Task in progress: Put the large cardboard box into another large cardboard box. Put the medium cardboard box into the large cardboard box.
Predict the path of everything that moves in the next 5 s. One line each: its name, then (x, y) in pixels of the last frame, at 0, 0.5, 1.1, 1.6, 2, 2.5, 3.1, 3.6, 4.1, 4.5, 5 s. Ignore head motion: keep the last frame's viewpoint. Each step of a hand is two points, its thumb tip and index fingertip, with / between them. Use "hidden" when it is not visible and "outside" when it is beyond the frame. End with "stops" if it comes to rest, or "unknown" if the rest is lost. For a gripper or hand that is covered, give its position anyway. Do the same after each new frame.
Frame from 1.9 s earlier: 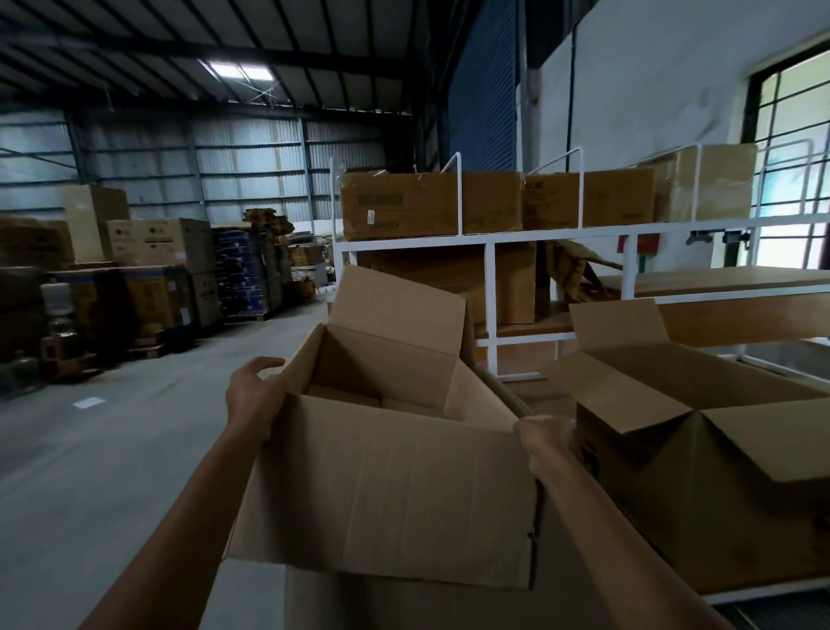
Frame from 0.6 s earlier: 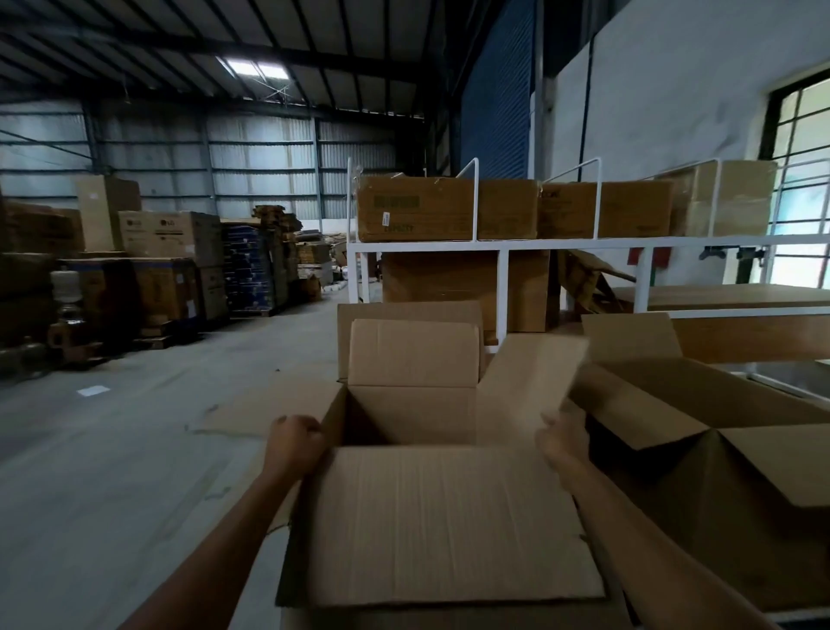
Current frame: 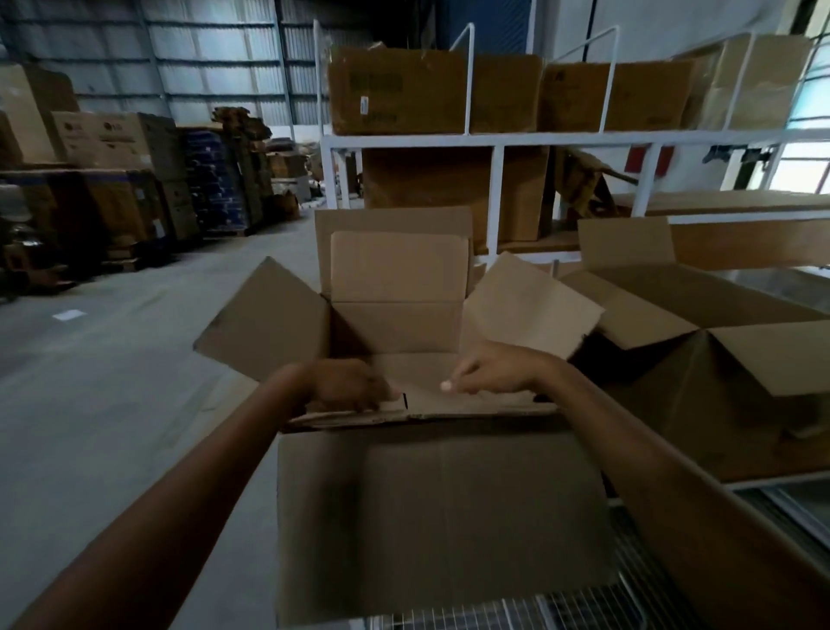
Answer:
large cardboard box: (402, 357) (400, 365) (411, 363) (406, 323) (403, 345) (402, 363) (413, 357) (362, 339) stops
medium cardboard box: (700, 344) (700, 344) (700, 344) (700, 344) (700, 344) (700, 344) (700, 344) (700, 344) (700, 344) (684, 349) (647, 352)
left hand: (390, 394)/(387, 398) (398, 429)/(388, 423) (404, 329)/(395, 323) (382, 283)/(374, 252) (375, 300)/(367, 276) (424, 356)/(415, 357) (487, 439)/(467, 422) (707, 435)/(673, 376) outside (791, 317)/(753, 307) (687, 318)/(655, 313)
right hand: (439, 387)/(455, 398) (414, 421)/(444, 425) (423, 331)/(431, 333) (421, 265)/(421, 242) (412, 281)/(419, 247) (432, 359)/(442, 364) (465, 381)/(483, 409) (725, 420)/(708, 382) outside outside (822, 311)/outside

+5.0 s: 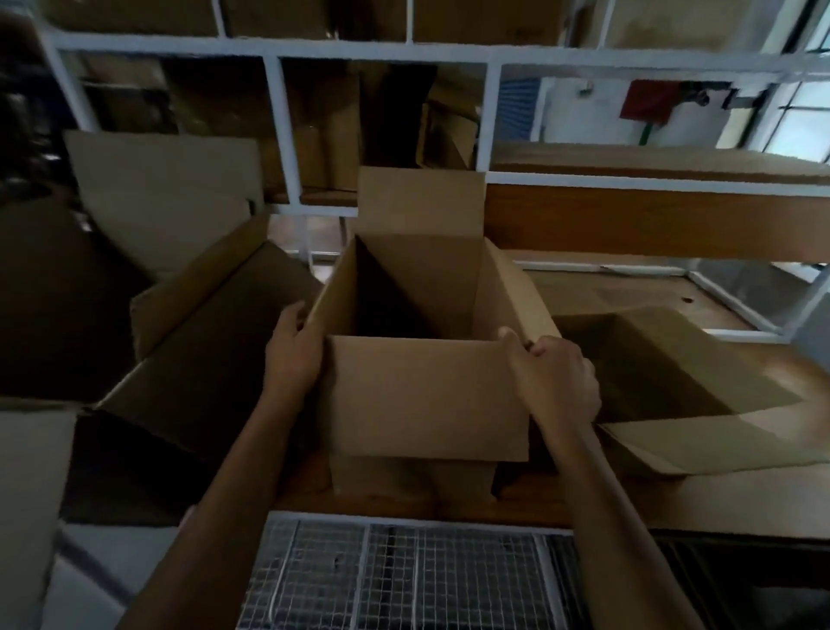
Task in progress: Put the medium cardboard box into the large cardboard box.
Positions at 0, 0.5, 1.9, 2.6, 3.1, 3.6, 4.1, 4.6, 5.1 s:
medium cardboard box: (421, 344) (403, 338) outside outside outside outside (17, 261) outside outside
left hand: (317, 313)/(305, 300) (306, 326)/(254, 383) outside outside outside outside outside outside outside
right hand: (510, 327)/(523, 359) (511, 300)/(514, 324) outside unknown

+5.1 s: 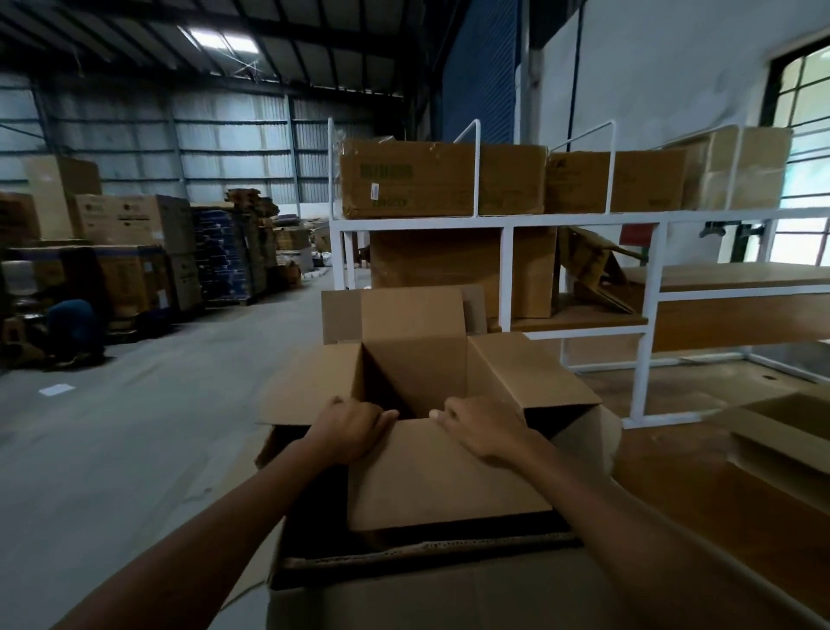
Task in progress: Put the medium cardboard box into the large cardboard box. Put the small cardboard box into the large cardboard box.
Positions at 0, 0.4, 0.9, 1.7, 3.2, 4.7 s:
medium cardboard box: (421, 416) (416, 425) (416, 423) (433, 502) stops
small cardboard box: (788, 442) (788, 442) (788, 442) (788, 442) (788, 442) outside
left hand: (394, 403)/(377, 430) (393, 415)/(386, 410) (379, 402)/(367, 402) (564, 426)/(544, 394) outside outside
right hand: (434, 406)/(452, 426) (444, 419)/(456, 440) (474, 410)/(480, 371) (580, 441)/(574, 382) outside outside

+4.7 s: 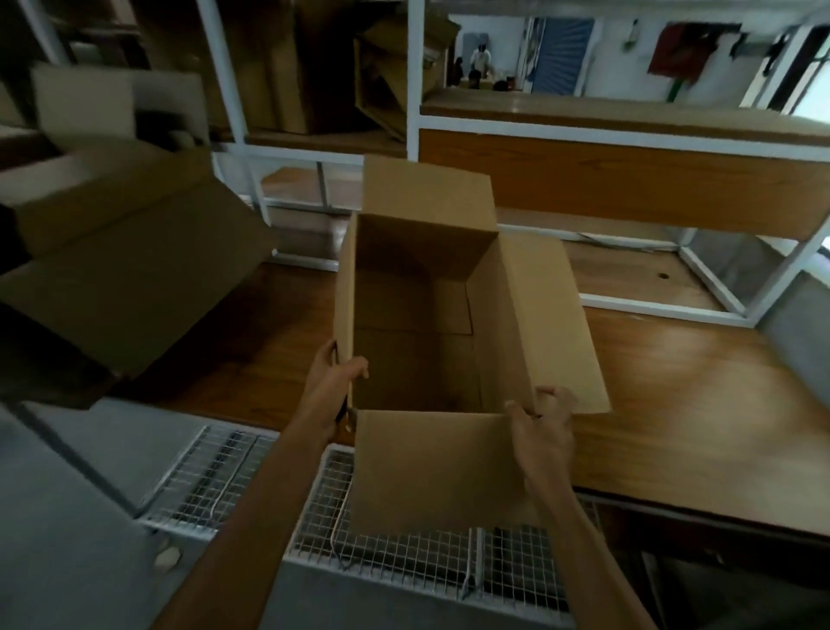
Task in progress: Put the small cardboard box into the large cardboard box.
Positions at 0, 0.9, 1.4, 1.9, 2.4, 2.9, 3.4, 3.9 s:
small cardboard box: (434, 351) outside outside outside outside outside outside outside
left hand: (369, 371)/(347, 341) outside outside outside outside outside outside outside
right hand: (511, 397)/(543, 383) (64, 193)/(197, 185) (4, 94)/(33, 118) outside outside outside outside outside

